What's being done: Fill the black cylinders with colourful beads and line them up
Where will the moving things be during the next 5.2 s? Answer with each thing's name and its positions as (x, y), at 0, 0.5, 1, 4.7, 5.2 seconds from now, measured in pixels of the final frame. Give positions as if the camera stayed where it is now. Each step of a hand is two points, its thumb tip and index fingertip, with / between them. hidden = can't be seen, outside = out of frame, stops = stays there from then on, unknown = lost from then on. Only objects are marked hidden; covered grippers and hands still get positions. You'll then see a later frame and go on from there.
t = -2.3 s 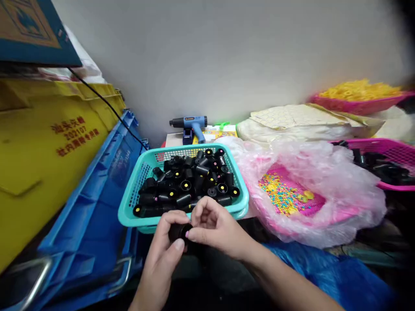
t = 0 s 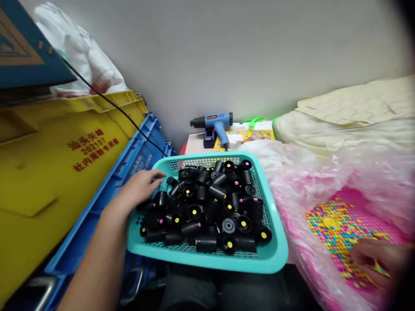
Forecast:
black cylinder: hidden (174, 209) (184, 289) hidden hidden
left hand: (163, 181)/(166, 179) (173, 214)/(181, 191) (173, 305)/(195, 261) unknown

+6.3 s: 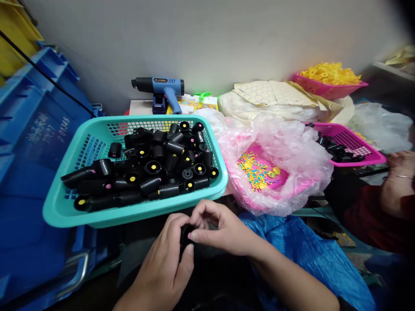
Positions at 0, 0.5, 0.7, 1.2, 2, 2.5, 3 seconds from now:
black cylinder: (187, 235) (193, 237) (192, 235) (195, 236) (195, 236) (195, 239) (198, 236)
pink bead: (189, 236) (196, 238) (194, 238) hidden hidden hidden (202, 237)
left hand: (189, 243)/(194, 225) (195, 241)/(202, 222) (195, 241)/(203, 223) (196, 242)/(203, 222) (196, 242)/(203, 223) (195, 245)/(203, 226) (200, 242)/(207, 221)
right hand: (188, 240)/(191, 227) (198, 250)/(201, 219) (199, 252)/(200, 220) (193, 249)/(201, 219) (195, 245)/(201, 220) (198, 251)/(200, 223) (205, 247)/(201, 218)

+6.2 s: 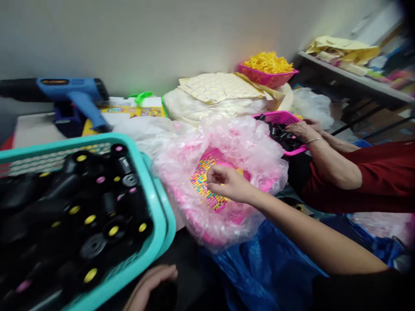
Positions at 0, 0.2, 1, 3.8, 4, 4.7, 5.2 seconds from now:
right hand: (207, 187)/(209, 188) (192, 234)/(194, 231) unknown

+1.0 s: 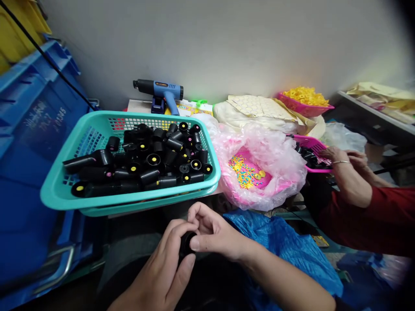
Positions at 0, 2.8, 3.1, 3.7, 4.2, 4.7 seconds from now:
black cylinder: hidden hidden hidden hidden (90, 132) (180, 216)
right hand: (190, 250)/(192, 224) (229, 172)/(226, 173) (230, 173)/(229, 177) (231, 170)/(234, 172) (241, 174)/(244, 178) (212, 194)/(209, 190)

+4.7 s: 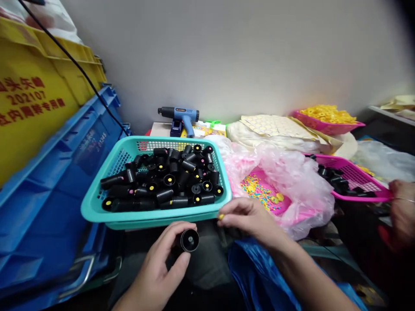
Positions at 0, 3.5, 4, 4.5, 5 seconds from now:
black cylinder: hidden hidden (167, 197) (173, 235) (172, 246)
left hand: (185, 251)/(192, 231) (147, 160)/(149, 153) (163, 198)/(167, 177) (168, 244)/(178, 221) (174, 253)/(184, 235)

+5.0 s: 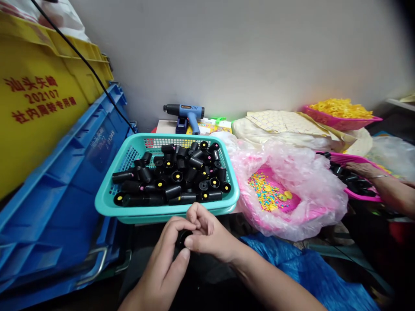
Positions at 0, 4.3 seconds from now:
right hand: (185, 248)/(195, 224) (253, 214)/(253, 211)

